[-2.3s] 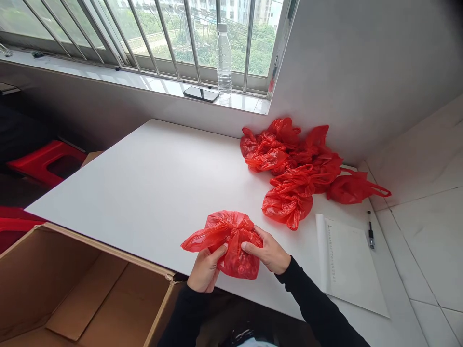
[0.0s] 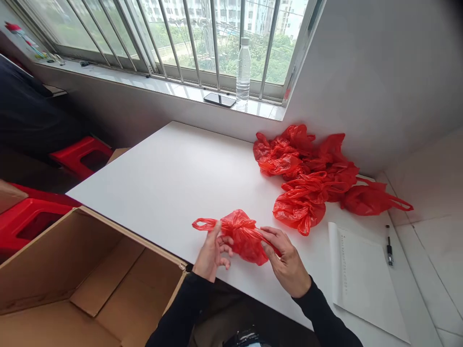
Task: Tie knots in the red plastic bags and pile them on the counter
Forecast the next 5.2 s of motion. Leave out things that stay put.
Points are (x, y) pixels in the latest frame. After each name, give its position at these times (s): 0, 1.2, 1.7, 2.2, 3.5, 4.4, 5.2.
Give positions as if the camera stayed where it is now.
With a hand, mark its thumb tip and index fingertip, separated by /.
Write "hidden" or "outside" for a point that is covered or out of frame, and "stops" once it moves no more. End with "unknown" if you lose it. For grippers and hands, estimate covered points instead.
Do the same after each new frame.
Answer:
red plastic bag: (299, 210) (299, 210) (291, 205) (281, 209) (265, 257) (262, 258) (259, 246)

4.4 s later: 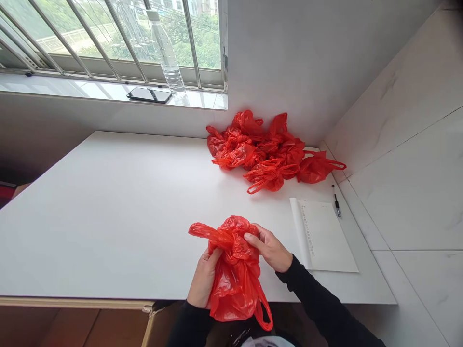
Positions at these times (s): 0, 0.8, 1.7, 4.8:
red plastic bag: (234, 266) (229, 255) (233, 248) hidden
left hand: (227, 244)/(230, 239) (230, 255)/(224, 242) (218, 217)/(216, 223) unknown
right hand: (246, 236)/(241, 234) (244, 250)/(237, 236) (252, 269)/(250, 238) (264, 176)/(269, 162)

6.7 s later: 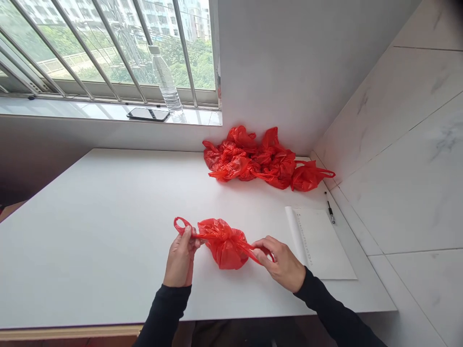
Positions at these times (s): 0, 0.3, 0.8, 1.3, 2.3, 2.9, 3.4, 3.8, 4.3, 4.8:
red plastic bag: (227, 245) (228, 244) (228, 256) (237, 261) (230, 255) (229, 249) (232, 248) (235, 248) (225, 253) (230, 255)
left hand: (194, 225)/(196, 236) (203, 227)/(208, 231) (223, 242)/(228, 240) (229, 252)/(235, 247) (229, 259)/(230, 247) (227, 268)/(223, 242) (229, 257)/(222, 245) (221, 256)/(223, 246) (219, 254)/(221, 241) (213, 250)/(215, 247)
right hand: (255, 253)/(249, 246) (238, 243)/(233, 234) (252, 228)/(237, 238) (247, 231)/(237, 233) (240, 256)/(238, 249) (242, 251)/(241, 251) (238, 260)/(240, 246) (242, 252)/(242, 244) (243, 263)/(237, 247) (247, 251)/(238, 243)

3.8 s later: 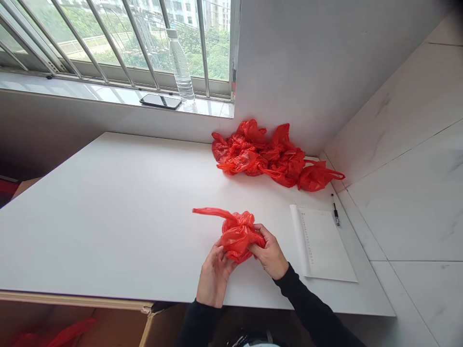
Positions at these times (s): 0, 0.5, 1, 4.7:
red plastic bag: (239, 237) (229, 241) (234, 244) hidden
red plastic bag: (242, 162) (242, 162) (242, 162) (224, 184)
left hand: (224, 244)/(226, 234) (223, 241)/(224, 230) (217, 237)/(218, 234) (159, 248)/(169, 240)
right hand: (245, 241)/(246, 234) (247, 251)/(241, 236) (251, 241)/(241, 233) (226, 190)/(226, 190)

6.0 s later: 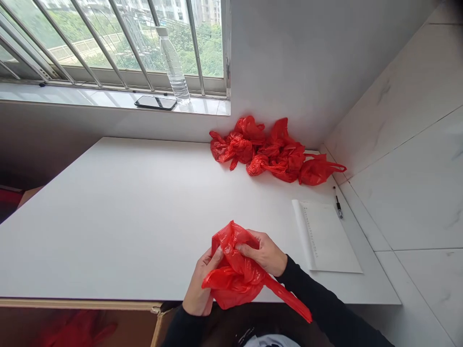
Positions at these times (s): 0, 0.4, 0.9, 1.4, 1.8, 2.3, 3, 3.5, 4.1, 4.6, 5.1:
red plastic bag: (236, 266) (233, 263) (232, 270) (232, 269) (234, 255) (235, 253) (233, 260) (232, 257) (235, 249) (233, 242) (231, 246)
left hand: (224, 248)/(231, 243) (220, 246)/(223, 234) (221, 250)/(221, 233) (228, 254)/(226, 234) (225, 248)/(232, 240) (227, 249)/(232, 237) (228, 246)/(232, 238) (226, 253)/(225, 236) (230, 259)/(229, 239) (231, 256)/(224, 239) (205, 235)/(213, 237)
right hand: (239, 245)/(234, 245) (242, 235)/(234, 236) (239, 236)/(234, 240) (237, 239)/(237, 242) (246, 227)/(243, 229) (248, 227)/(242, 229) (238, 250)/(234, 247) (242, 243)/(239, 238) (249, 232)/(240, 234) (245, 240)/(241, 235) (238, 255)/(237, 251)

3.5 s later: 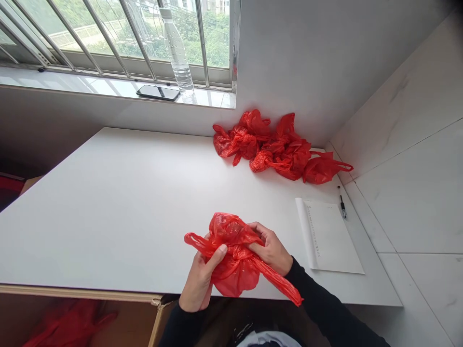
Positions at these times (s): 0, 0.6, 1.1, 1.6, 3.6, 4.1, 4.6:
red plastic bag: (234, 254) (237, 245) (235, 238) (232, 243) hidden hidden hidden
red plastic bag: (227, 142) (227, 142) (227, 142) (227, 142) (227, 142) (227, 142) (217, 164)
left hand: (229, 249)/(227, 232) (232, 255)/(230, 235) (233, 252)/(225, 235) (206, 230)/(214, 232) unknown
right hand: (245, 240)/(241, 234) (252, 229)/(242, 230) (248, 237)/(243, 232) (240, 251)/(239, 248) unknown

